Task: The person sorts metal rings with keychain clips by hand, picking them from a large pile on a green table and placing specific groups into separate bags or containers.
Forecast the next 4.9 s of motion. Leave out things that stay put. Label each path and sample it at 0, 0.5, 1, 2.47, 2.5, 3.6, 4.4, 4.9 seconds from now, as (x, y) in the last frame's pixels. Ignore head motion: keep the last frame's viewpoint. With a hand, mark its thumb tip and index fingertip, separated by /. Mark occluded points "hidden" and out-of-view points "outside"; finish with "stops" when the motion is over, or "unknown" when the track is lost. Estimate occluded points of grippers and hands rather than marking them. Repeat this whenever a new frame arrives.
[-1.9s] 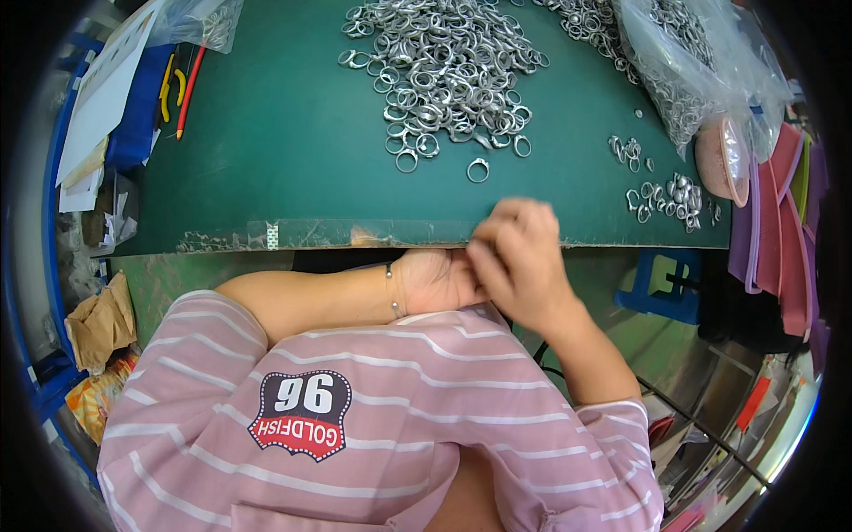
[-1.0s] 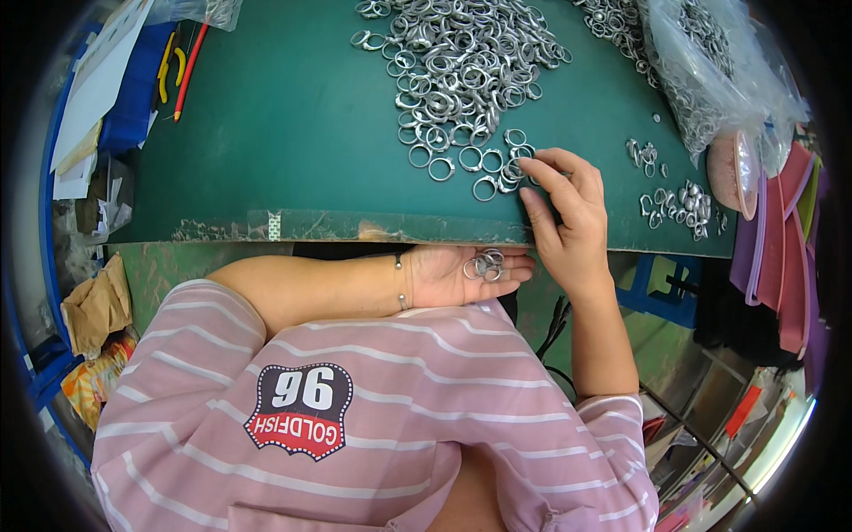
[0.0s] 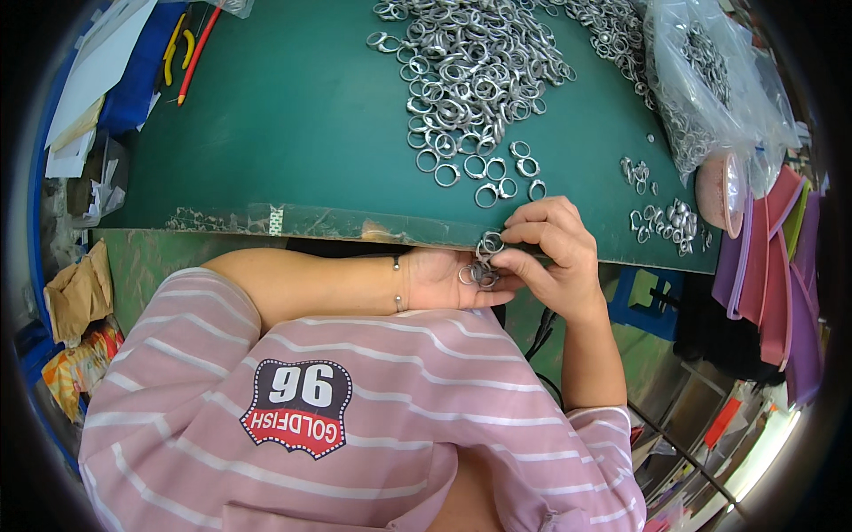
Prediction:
handful of metal rings: (479, 274) (481, 270) (482, 271) (482, 272) (478, 271) (476, 271) (465, 270) (453, 272)
silver metal ring: hidden (485, 170) (499, 168) outside outside hidden hidden hidden
silver metal ring: (490, 243) (469, 224) (469, 224) (469, 224) (469, 224) (469, 224) hidden hidden
left hand: (490, 225)/(519, 245) (493, 229)/(522, 258) (494, 233)/(522, 259) (482, 241)/(519, 268) (480, 239)/(517, 267) (493, 241)/(517, 261) (478, 222)/(510, 240) (468, 230)/(496, 254)
right hand: (501, 251)/(510, 239) (494, 172)/(489, 166) (501, 163)/(501, 155) outside outside (529, 190)/(540, 175) (469, 242)/(462, 224) (445, 200)/(432, 175)

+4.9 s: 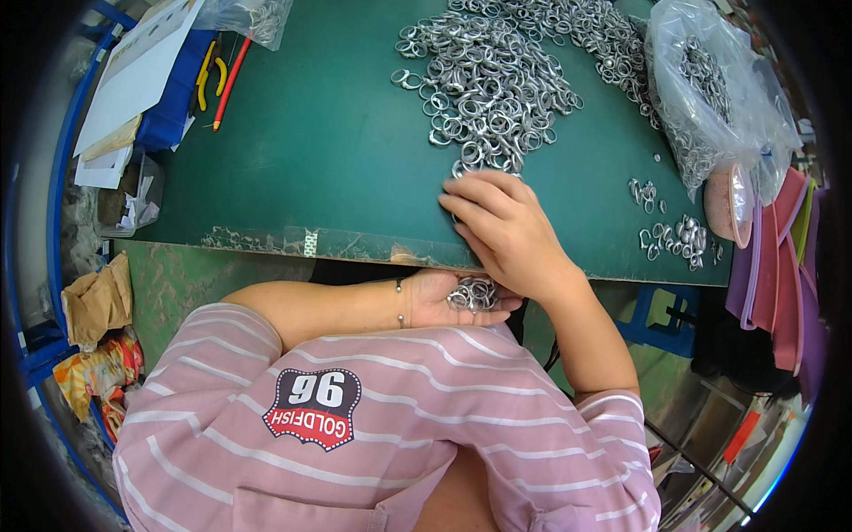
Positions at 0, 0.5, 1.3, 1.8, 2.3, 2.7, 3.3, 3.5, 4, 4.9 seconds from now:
right hand: (463, 227)/(451, 204) (546, 243)/(548, 222) (522, 242)/(521, 220) (516, 205)/(528, 190) (468, 313)/(466, 299) (472, 215)/(461, 179) (573, 237)/(576, 227) (556, 241)/(563, 228) (559, 251)/(577, 235) (537, 215)/(535, 196)

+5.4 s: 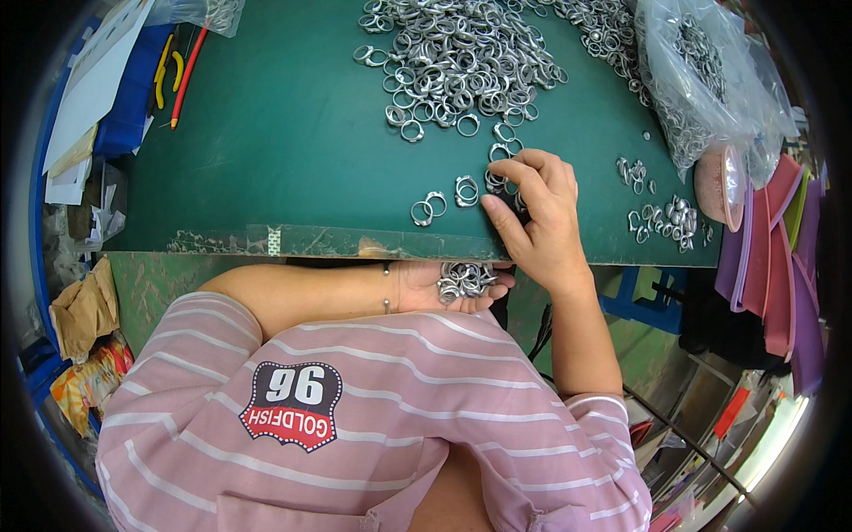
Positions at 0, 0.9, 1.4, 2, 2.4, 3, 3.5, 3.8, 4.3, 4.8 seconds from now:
clear plastic bag of rings: (707, 80) (707, 80) (699, 60) (708, 84) stops
handful of metal rings: (466, 279) (744, 80) hidden hidden hidden hidden hidden hidden hidden hidden
handful of metal rings: hidden hidden hidden hidden hidden (417, 271) (446, 274) stops
right hand: (490, 201)/(496, 170) (764, 62)/(764, 64) (751, 95)/(761, 96) (497, 177)/(498, 158) (470, 202)/(468, 173) (419, 148)/(403, 117) (533, 214)/(528, 195) (502, 215)/(499, 194) (482, 243)/(493, 221) (472, 224)/(472, 204)

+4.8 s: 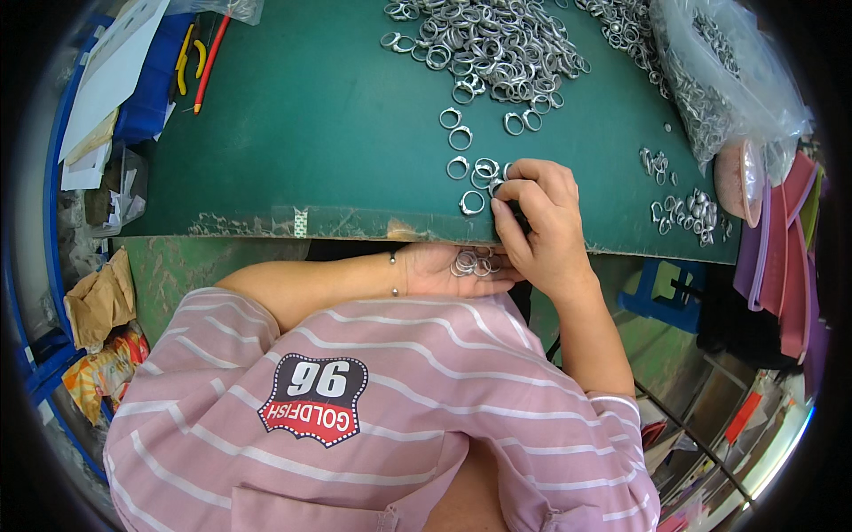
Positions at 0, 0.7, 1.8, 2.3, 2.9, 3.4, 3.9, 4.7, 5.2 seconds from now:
left hand: (490, 218)/(519, 242) (462, 223)/(495, 232) (485, 228)/(522, 250) stops
right hand: (500, 210)/(500, 190) (456, 277)/(443, 262) (587, 204)/(589, 191) (557, 211)/(562, 197) (546, 202)/(557, 177) (524, 204)/(539, 183) (526, 187)/(536, 159) (503, 183)/(515, 149) (501, 173)/(491, 142)

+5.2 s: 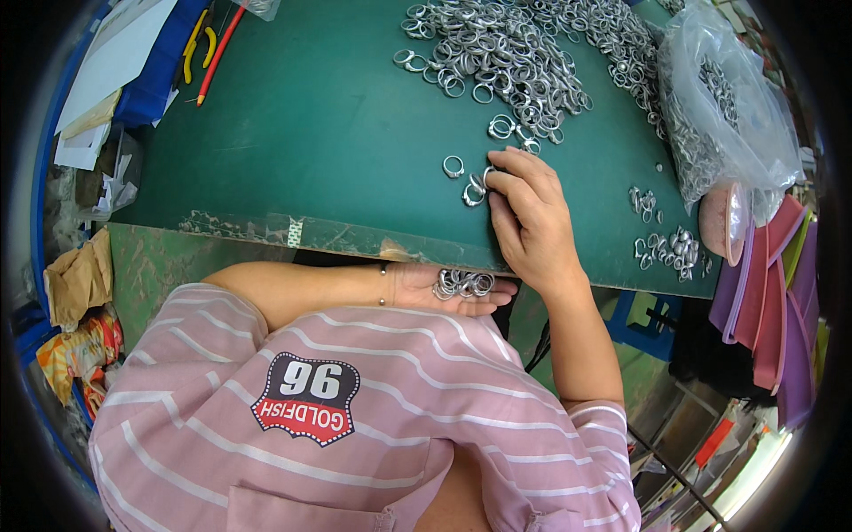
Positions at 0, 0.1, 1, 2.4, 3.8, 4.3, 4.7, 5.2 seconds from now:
left hand: (477, 250)/(510, 276) (477, 250)/(509, 276) (479, 245)/(512, 274) (631, 32)/(628, 25) (470, 74)/(482, 47) (455, 188)/(468, 181) (460, 194)/(478, 191) (469, 277)/(486, 295)
right hand: (494, 201)/(489, 170) (491, 205)/(491, 173) (473, 212)/(463, 206) (643, 69)/(646, 41) (642, 244)/(655, 217) (528, 185)/(520, 157) (493, 219)/(508, 198) (494, 240)/(504, 217)

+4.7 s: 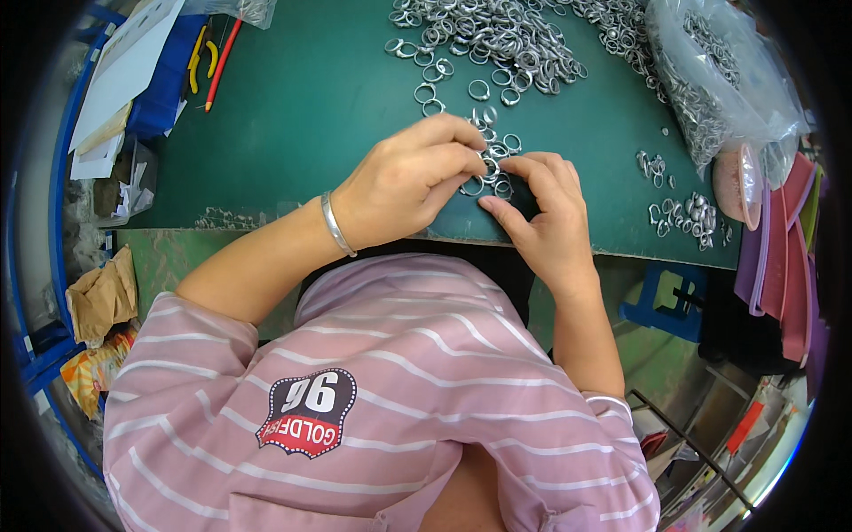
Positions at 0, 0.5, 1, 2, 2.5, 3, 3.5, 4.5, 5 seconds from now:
handful of metal rings: hidden hidden hidden hidden hidden hidden (494, 196) (465, 266) (465, 264)
left hand: (462, 168)/(478, 163) (482, 254)/(501, 273) (473, 215)/(500, 232) (478, 218)/(503, 231) (474, 217)/(499, 231) (474, 217)/(500, 232) (476, 215)/(503, 231) (480, 224)/(513, 244) (479, 220)/(515, 240)
right hand: (499, 193)/(511, 169) (502, 214)/(510, 189) (474, 216)/(496, 192) (498, 227)/(517, 204) (474, 207)/(494, 184) (478, 212)/(498, 192) (480, 188)/(497, 162) (569, 188)/(565, 171) (535, 206)/(541, 188)

